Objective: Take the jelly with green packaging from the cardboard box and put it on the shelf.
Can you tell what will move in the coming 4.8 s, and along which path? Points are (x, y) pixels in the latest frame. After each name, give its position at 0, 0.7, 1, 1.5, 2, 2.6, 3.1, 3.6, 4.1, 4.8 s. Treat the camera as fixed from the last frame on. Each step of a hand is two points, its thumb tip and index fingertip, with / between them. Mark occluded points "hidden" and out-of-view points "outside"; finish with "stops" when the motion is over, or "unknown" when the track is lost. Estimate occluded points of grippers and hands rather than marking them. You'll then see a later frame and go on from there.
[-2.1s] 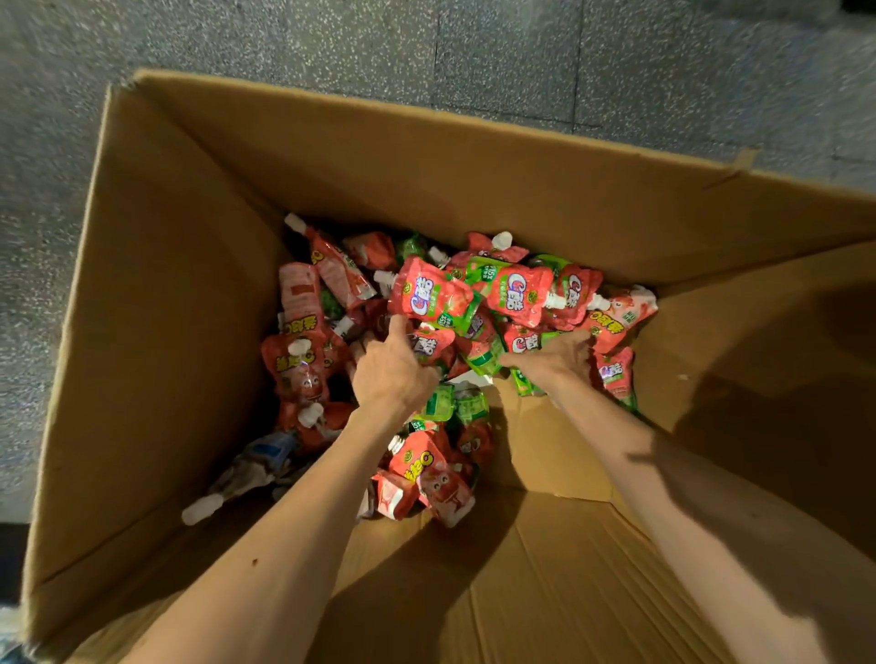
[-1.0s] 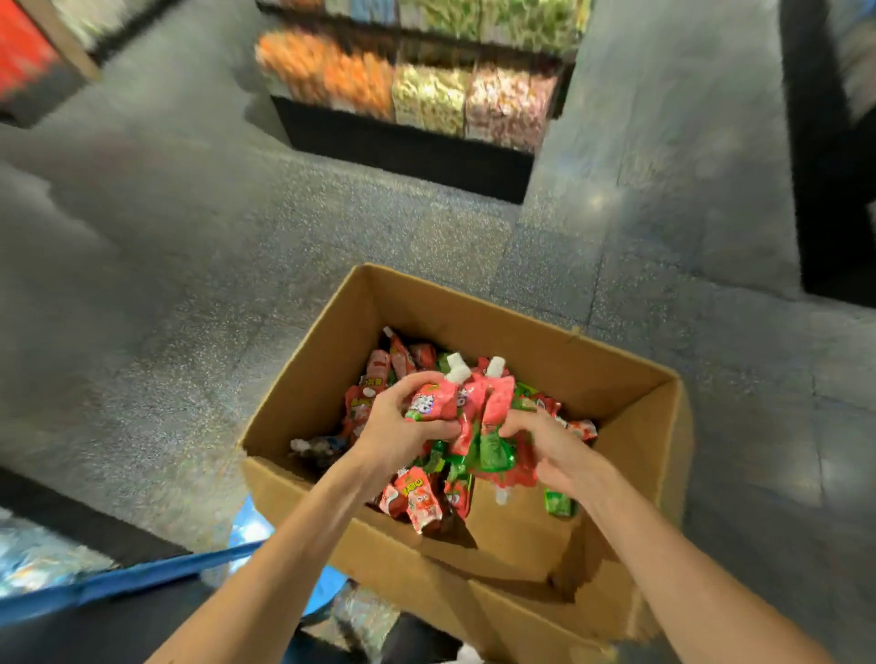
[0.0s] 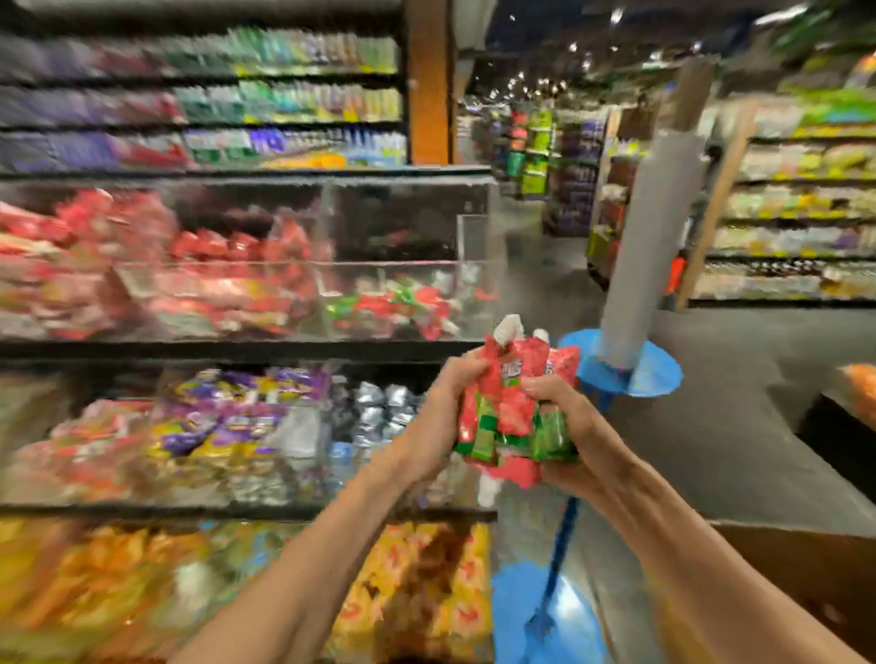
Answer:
bunch of red-green jelly pouches: (517, 404) (392, 248) (418, 204) (434, 199) (417, 204) (420, 197) (425, 195) (409, 181) (389, 205) (416, 255)
red-green jelly pouch: (478, 404) (326, 217) (358, 172) (357, 255) (344, 250) stops
red-green jelly pouch: hidden hidden hidden hidden (396, 194) (379, 246) (370, 246) stops
red-green jelly pouch: hidden hidden hidden hidden hidden (405, 209) (408, 210) (370, 207) (350, 208) (393, 233)
left hand: (505, 367)/(528, 371) (345, 262)/(349, 222) (365, 190)/(366, 168) (354, 262)/(364, 256) (390, 184)/(392, 176) (378, 259)/(386, 249) (400, 207)/(405, 204) (379, 212)/(372, 199) (330, 180)/(335, 179) (393, 246)/(405, 223)
right hand: (517, 386)/(480, 390) (385, 226)/(372, 235) (411, 180)/(406, 187) (425, 179)/(422, 185) (405, 186)/(396, 193) (404, 176)/(407, 184) (412, 181)/(411, 186) (390, 174)/(388, 185) (391, 207)/(400, 196) (416, 255)/(417, 241)

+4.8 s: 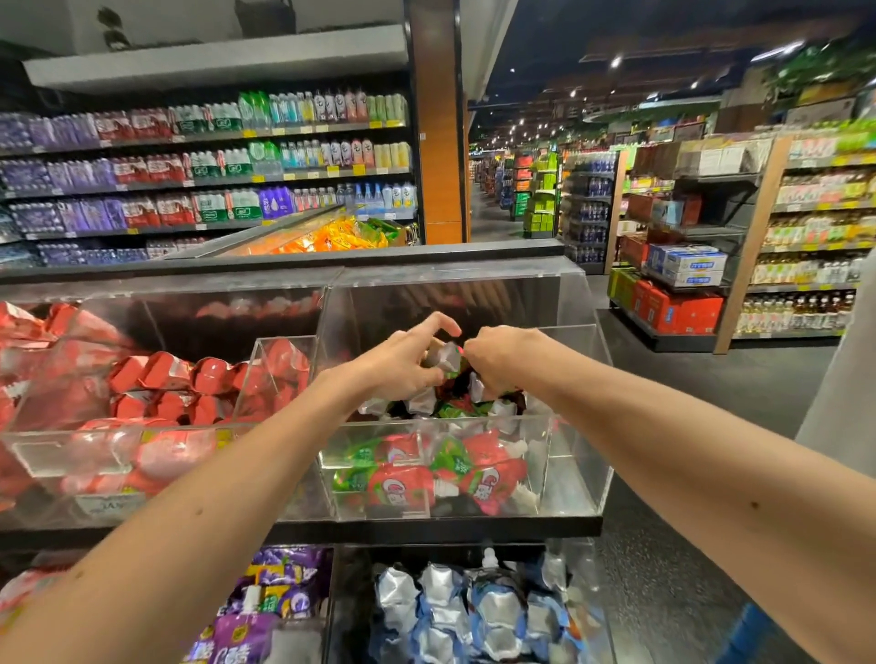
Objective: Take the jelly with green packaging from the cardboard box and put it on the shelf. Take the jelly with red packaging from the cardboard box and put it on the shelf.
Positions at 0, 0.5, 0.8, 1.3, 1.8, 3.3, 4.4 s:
red-green jelly pouch: (445, 359) (453, 380) hidden hidden hidden hidden hidden
red jelly pouch: hidden hidden hidden hidden hidden outside (562, 605)
left hand: (443, 375)/(461, 340) (429, 369)/(436, 351) (494, 403)/(490, 394) outside outside outside (638, 647)/(597, 579)
right hand: (479, 387)/(475, 360) (478, 362)/(474, 347) (594, 425)/(593, 406) outside outside outside (631, 650)/(551, 614)

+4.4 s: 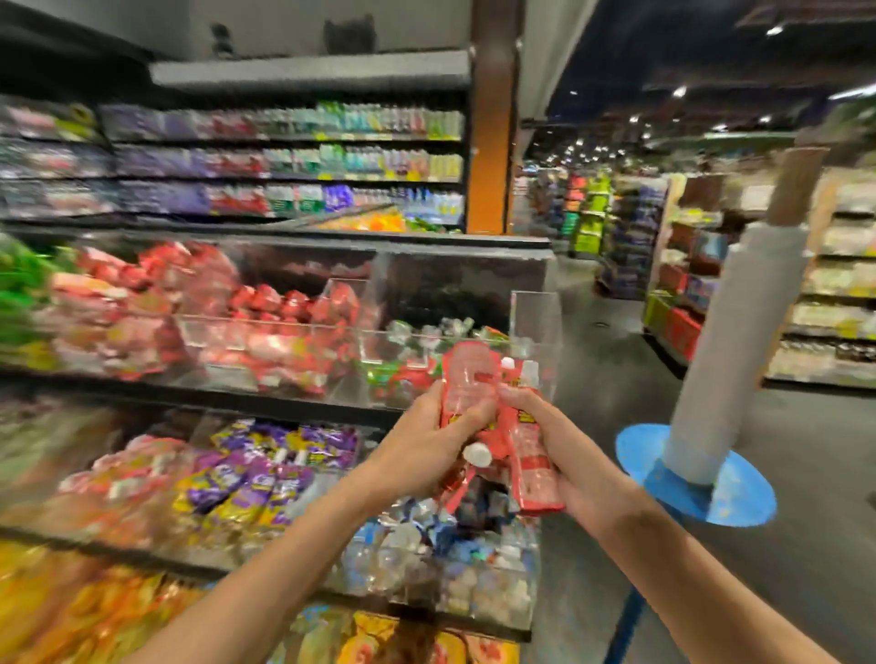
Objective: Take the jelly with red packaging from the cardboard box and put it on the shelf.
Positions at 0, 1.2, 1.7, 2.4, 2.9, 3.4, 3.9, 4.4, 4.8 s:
bunch of red jelly pouches: (504, 431) (231, 364) (275, 291) (332, 272) (316, 272) (231, 255) (262, 273) (258, 284) (257, 287)
red jelly pouch: (469, 390) (163, 390) (217, 299) (361, 283) hidden hidden hidden hidden hidden
red jelly pouch: hidden hidden (169, 268) (243, 249) (215, 244) (134, 239) (188, 254) (197, 272) (198, 277)
red jelly pouch: hidden hidden hidden hidden hidden hidden (249, 239) (244, 252) (244, 258)
left hand: (497, 399)/(493, 390) (207, 364)/(229, 360) (219, 304)/(228, 272) (358, 263)/(356, 270) (309, 250)/(325, 258) (240, 262)/(265, 221) (232, 264)/(249, 251) (236, 267)/(260, 260) (238, 265)/(273, 250)
right hand: (492, 398)/(467, 404) (192, 337)/(204, 363) (259, 271)/(288, 280) (309, 253)/(347, 264) (311, 244)/(315, 259) (208, 240)/(215, 249) (231, 255)/(255, 263) (221, 264)/(246, 278) (223, 266)/(246, 281)

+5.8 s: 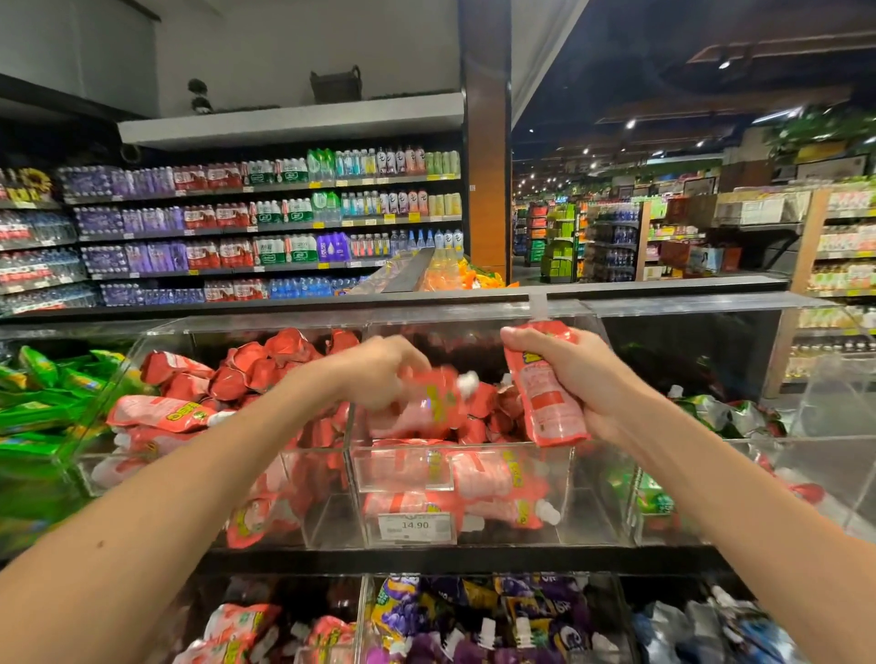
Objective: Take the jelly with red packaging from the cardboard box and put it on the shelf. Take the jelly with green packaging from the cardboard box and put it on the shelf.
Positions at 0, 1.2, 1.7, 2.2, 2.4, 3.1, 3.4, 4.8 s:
bunch of red jelly pouches: (547, 386) (504, 400) (471, 395) (476, 398) hidden hidden hidden hidden
red jelly pouch: (424, 401) (454, 366) (444, 364) (446, 371) (446, 371) hidden hidden hidden
left hand: (419, 392)/(428, 395) (469, 373)/(463, 358) (455, 363)/(431, 371) (435, 365)/(434, 350) (519, 409)/(521, 402) outside outside outside
right hand: (496, 337)/(508, 345) (470, 346)/(489, 376) (449, 367)/(462, 381) (467, 380)/(478, 364) (614, 481)/(620, 461) unknown

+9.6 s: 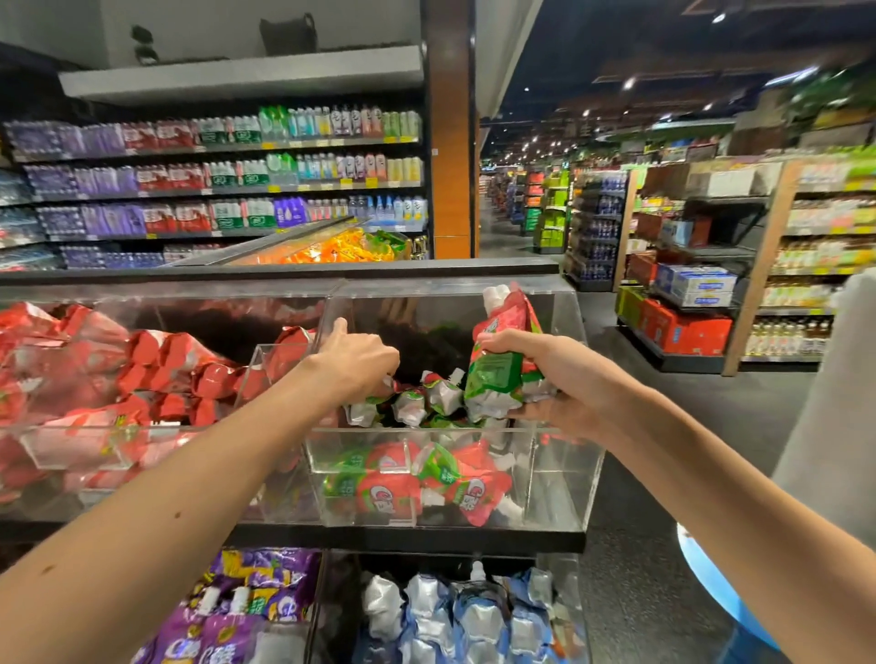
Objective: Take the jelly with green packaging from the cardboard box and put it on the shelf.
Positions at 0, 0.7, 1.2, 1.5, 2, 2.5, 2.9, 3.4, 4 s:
bunch of red-green jelly pouches: (502, 356) (450, 320) (437, 347) (437, 375) (450, 382) hidden hidden hidden hidden
red-green jelly pouch: hidden (405, 338) (398, 355) (408, 369) (409, 377) hidden hidden hidden hidden
left hand: (379, 376)/(380, 373) (427, 368)/(422, 315) (394, 368)/(411, 331) (412, 386)/(418, 351) (409, 369)/(402, 356) outside outside outside outside
right hand: (474, 345)/(475, 347) (428, 348)/(418, 345) (440, 365)/(454, 345) (434, 376)/(452, 347) (460, 367)/(463, 343) outside outside outside outside

